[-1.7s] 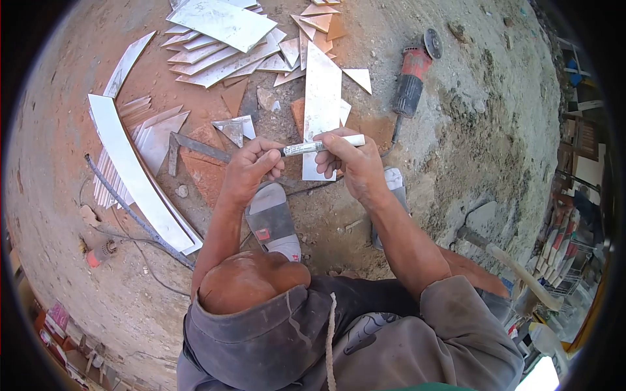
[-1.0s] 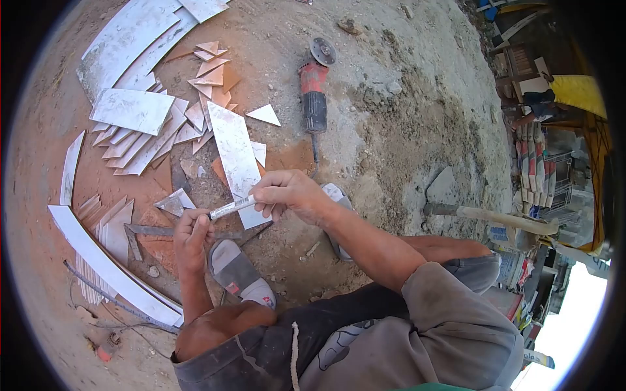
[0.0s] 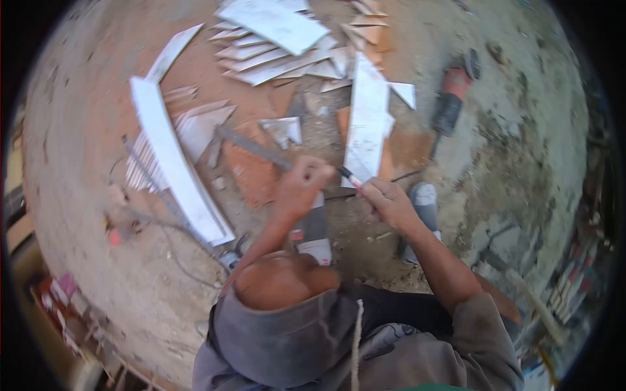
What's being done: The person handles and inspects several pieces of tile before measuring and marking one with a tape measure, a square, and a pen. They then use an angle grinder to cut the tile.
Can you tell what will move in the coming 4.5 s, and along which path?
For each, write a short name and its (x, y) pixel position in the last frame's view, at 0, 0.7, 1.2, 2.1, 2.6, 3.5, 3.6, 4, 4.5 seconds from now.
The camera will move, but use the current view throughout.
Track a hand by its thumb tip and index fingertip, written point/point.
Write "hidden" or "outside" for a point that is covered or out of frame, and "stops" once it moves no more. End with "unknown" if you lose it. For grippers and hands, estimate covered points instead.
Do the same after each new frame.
white marker pen with black cap: (356, 182) (477, 125) stops
long clean white tile with angled end: (174, 166) (165, 142) (162, 138) (405, 101) (407, 166) (479, 183) (482, 195) (507, 203) (508, 202)
long dirt-stained white tile with brown back: hidden hidden hidden (156, 250) (164, 190) (134, 187) (133, 158) hidden hidden
left hand: (326, 170)/(320, 171) (200, 171)/(164, 173) (203, 181)/(165, 174) (359, 170)/(317, 107) (202, 156)/(165, 155) (153, 125)/(153, 109) (145, 71)/(168, 61) unknown
right hand: (364, 186)/(362, 199) (482, 172)/(488, 163) (506, 257)/(507, 247) (478, 199)/(466, 157) (423, 154)/(413, 142) (470, 179)/(455, 165) (482, 187)/(469, 171) (511, 208)/(498, 180) (510, 204)/(495, 179)

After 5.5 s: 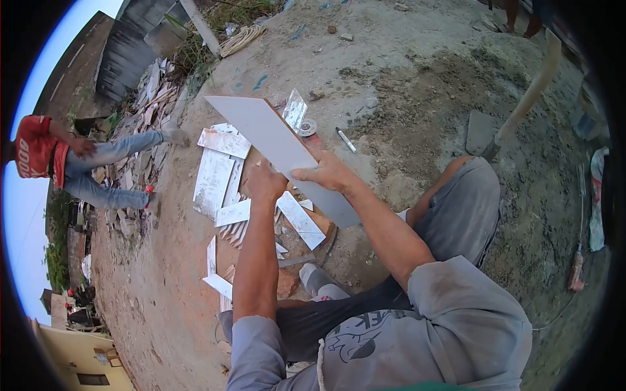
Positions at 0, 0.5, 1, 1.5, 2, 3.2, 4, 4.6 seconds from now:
long clean white tile with angled end: (291, 159) (304, 141) (319, 127) (335, 115) (332, 122) (338, 160) (319, 192) (312, 194)
long dirt-stained white tile with brown back: (280, 171) (292, 164) (297, 170) (275, 180) (266, 196) (256, 217) (273, 215) (272, 219)
left hand: (290, 165)/(271, 158) (308, 170)/(279, 162) (314, 176)/(284, 167) (301, 159)/(273, 166) (240, 168)/(266, 173) (231, 193)/(251, 197) (255, 181)/(274, 192) (260, 181)/(275, 195)
right hand: (294, 176)/(292, 149) (303, 158)/(304, 127) (314, 136)/(318, 118) (327, 114)/(329, 120) (324, 125)/(332, 129) (326, 153)/(334, 156) (307, 190)/(321, 191) (304, 196)/(317, 192)

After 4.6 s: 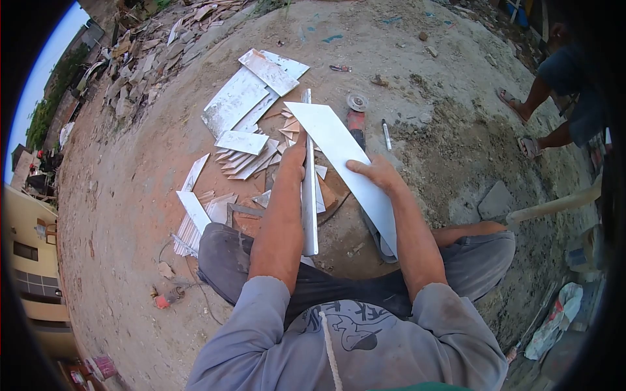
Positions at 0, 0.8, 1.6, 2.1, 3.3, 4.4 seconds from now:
long clean white tile with angled end: (352, 168) (339, 156) (371, 143) (353, 169) (361, 173) (353, 177)
long dirt-stained white tile with brown back: (309, 171) (300, 178) (304, 178) (328, 176) (325, 181) (341, 182)
left hand: (303, 126)/(307, 147) (291, 135)/(301, 152) (282, 135)/(299, 152) (316, 130)/(335, 150) (315, 139)/(324, 155) (346, 141)/(336, 152)
right hand: (347, 166)/(354, 168) (336, 161)/(348, 152) (368, 112)/(362, 130) (355, 127)/(345, 147) (362, 139)/(356, 151) (354, 143)/(332, 155)

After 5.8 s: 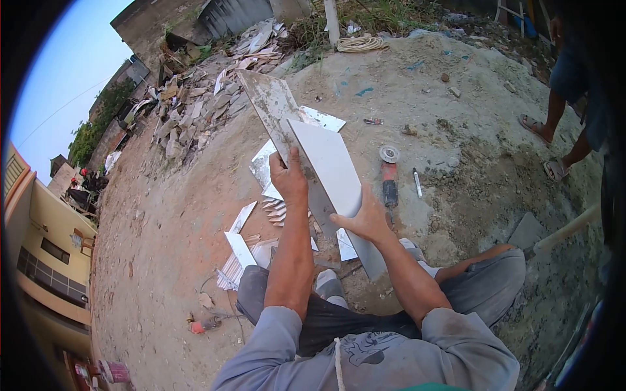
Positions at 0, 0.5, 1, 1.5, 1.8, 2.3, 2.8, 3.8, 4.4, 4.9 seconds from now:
long clean white tile with angled end: (344, 194) (300, 211) (304, 184) (294, 207) (291, 208) (362, 188) (348, 201) (335, 196) (330, 197) (327, 199)
long dirt-stained white tile with brown back: (303, 161) (289, 158) (280, 131) (303, 162) (303, 162) (292, 168) (307, 163) (283, 160) (283, 164) (280, 165)
left hand: (294, 147)/(290, 151) (284, 165)/(288, 163) (281, 170)/(286, 163) (293, 181)/(290, 167) (307, 179)/(297, 172) (269, 160)/(276, 161) (285, 154)/(295, 145) (231, 124)/(249, 118) (260, 164)/(288, 148) (262, 170)/(296, 151)
right hand: (332, 218)/(356, 182) (304, 236)/(313, 186) (307, 213)/(314, 161) (297, 228)/(293, 185) (301, 229)/(297, 185) (346, 182)/(351, 171) (331, 204)/(340, 186) (321, 213)/(338, 182) (317, 213)/(332, 183) (314, 214)/(328, 184)

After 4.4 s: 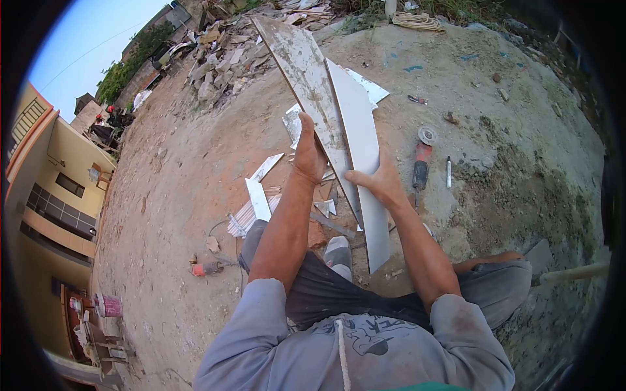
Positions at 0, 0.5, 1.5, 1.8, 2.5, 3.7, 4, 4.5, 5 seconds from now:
long clean white tile with angled end: (365, 162) (361, 163) (385, 160) (389, 158) (391, 167) (391, 159) (374, 163) (357, 171) (344, 177)
long dirt-stained white tile with brown back: (323, 117) (320, 117) (359, 173) (358, 167) (354, 182) (334, 141) (308, 120) (287, 128) (288, 110)
left hand: (300, 112)/(331, 103) (301, 118)/(340, 107) (352, 134)/(378, 156) (345, 131)/(372, 151) (355, 148)/(375, 165) (327, 137)/(331, 133) (304, 114)/(300, 109) (274, 107)/(279, 111) (266, 100)/(280, 108)
right hand: (348, 175)/(369, 149) (345, 176)/(365, 149) (372, 165)/(379, 139) (374, 151)/(388, 137) (383, 153)/(384, 140) (381, 151)/(386, 147) (359, 177)/(380, 153) (350, 187)/(373, 156) (337, 196)/(360, 165)

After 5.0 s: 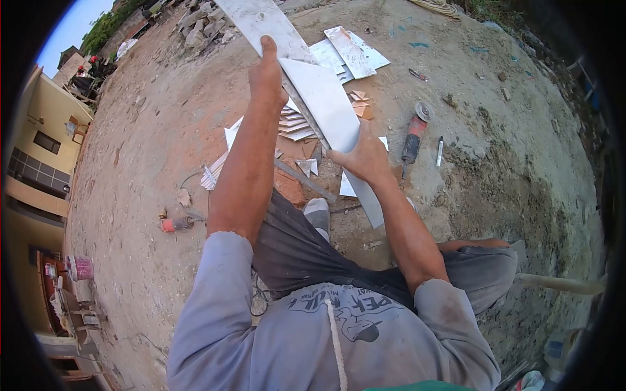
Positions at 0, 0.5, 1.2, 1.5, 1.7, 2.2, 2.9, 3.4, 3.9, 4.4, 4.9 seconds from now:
long clean white tile with angled end: (341, 135) (341, 136) (354, 127) (359, 128) (357, 129) (353, 124) (334, 113) (322, 108) (307, 103) (290, 104) (289, 111)
long dirt-stained white tile with brown back: (290, 54) (297, 55) (325, 37) (333, 35) (325, 36) (323, 32) (300, 16) (282, 16) (253, 22) (227, 31) (224, 36)
left hand: (269, 38)/(280, 52) (270, 35)/(287, 43) (296, 13)/(303, 36) (304, 10)/(308, 30) (302, 15)/(311, 28) (320, 27)/(325, 27) (317, 35)/(331, 42) (298, 36)/(318, 33) (264, 34)/(282, 31) (243, 41)/(264, 36) (240, 48)/(257, 42)
right hand: (331, 155)/(359, 125) (329, 157)/(358, 129) (337, 141)/(369, 116) (343, 139)/(373, 112) (340, 144)/(369, 120) (337, 140)/(364, 116) (317, 134)/(345, 103) (303, 129)/(342, 103) (320, 165)/(353, 119) (320, 163)/(343, 122) (312, 163)/(336, 123)

